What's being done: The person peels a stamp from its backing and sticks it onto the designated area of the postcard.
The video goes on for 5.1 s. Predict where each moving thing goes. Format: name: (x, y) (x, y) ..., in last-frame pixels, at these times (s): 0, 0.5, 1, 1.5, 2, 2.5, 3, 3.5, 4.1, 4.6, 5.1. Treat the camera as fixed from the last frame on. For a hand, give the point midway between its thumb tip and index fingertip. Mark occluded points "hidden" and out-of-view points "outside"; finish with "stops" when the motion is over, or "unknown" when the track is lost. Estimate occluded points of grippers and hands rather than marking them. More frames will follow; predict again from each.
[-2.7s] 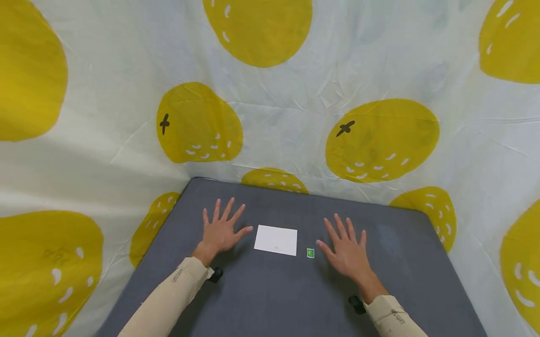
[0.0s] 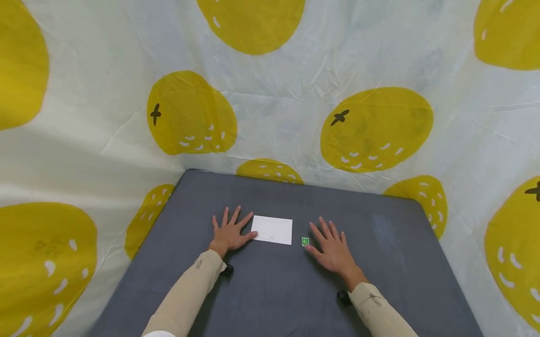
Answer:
green postage stamp: (305, 242) (305, 242) (305, 242) (305, 242) (305, 242) (305, 242) (305, 241) (305, 235) (307, 231) (305, 227) (303, 225)

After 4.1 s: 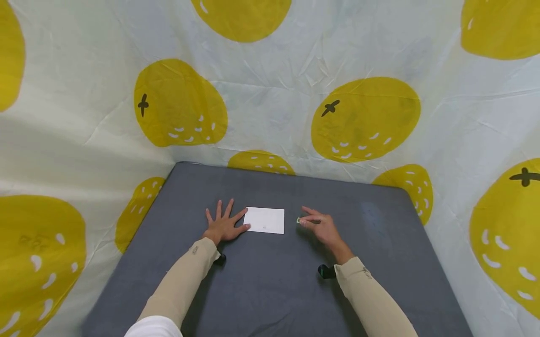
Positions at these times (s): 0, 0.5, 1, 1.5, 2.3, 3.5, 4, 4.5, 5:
green postage stamp: (299, 221) (297, 217) (295, 215) (295, 213) (292, 211) stops
right hand: (306, 222) (304, 219) (302, 218) (301, 215) (296, 210) (293, 207) (295, 206) (299, 202) (295, 210)

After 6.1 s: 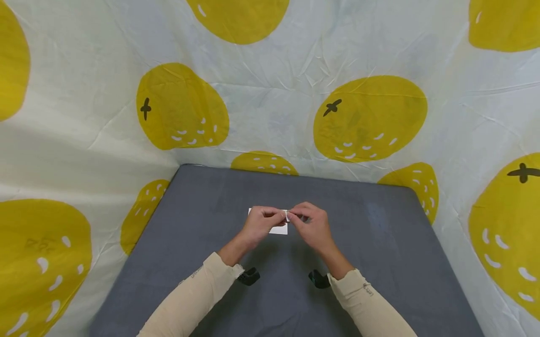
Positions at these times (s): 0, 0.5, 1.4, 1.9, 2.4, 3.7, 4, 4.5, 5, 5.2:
small white stamp backing paper: (287, 214) (284, 217) (283, 213) (283, 212) (283, 214) (286, 207) (288, 209) (291, 208) (295, 208) (298, 208)
right hand: (293, 215) (288, 220) (287, 216) (287, 215) (289, 216) (295, 210) (298, 210) (301, 210) (306, 210) (309, 211)

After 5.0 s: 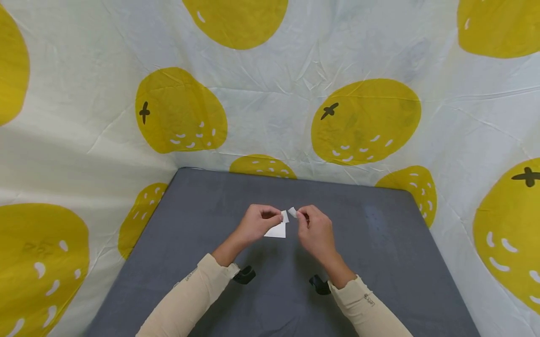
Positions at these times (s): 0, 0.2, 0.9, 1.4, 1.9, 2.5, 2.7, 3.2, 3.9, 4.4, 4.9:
green postage stamp: (285, 216) (285, 216) (287, 214) (284, 213) (283, 213) (282, 215) (280, 217) (283, 220) (288, 226) stops
small white stamp backing paper: (292, 213) (296, 213) (306, 216) (313, 219) (320, 227) (305, 243) stops
left hand: (288, 218) (288, 218) (291, 217) (288, 216) (287, 216) (285, 218) (285, 220) (287, 223) stops
right hand: (303, 215) (306, 215) (318, 218) (324, 222) (330, 225) (332, 226) (325, 227) (306, 226) (296, 225) stops

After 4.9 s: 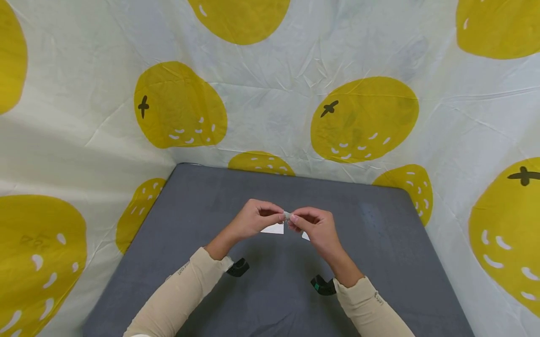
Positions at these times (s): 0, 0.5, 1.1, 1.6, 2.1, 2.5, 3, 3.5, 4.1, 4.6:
left hand: (290, 218) (290, 215) (291, 215) (289, 215) (278, 212) (265, 215) (254, 214) (248, 214) stops

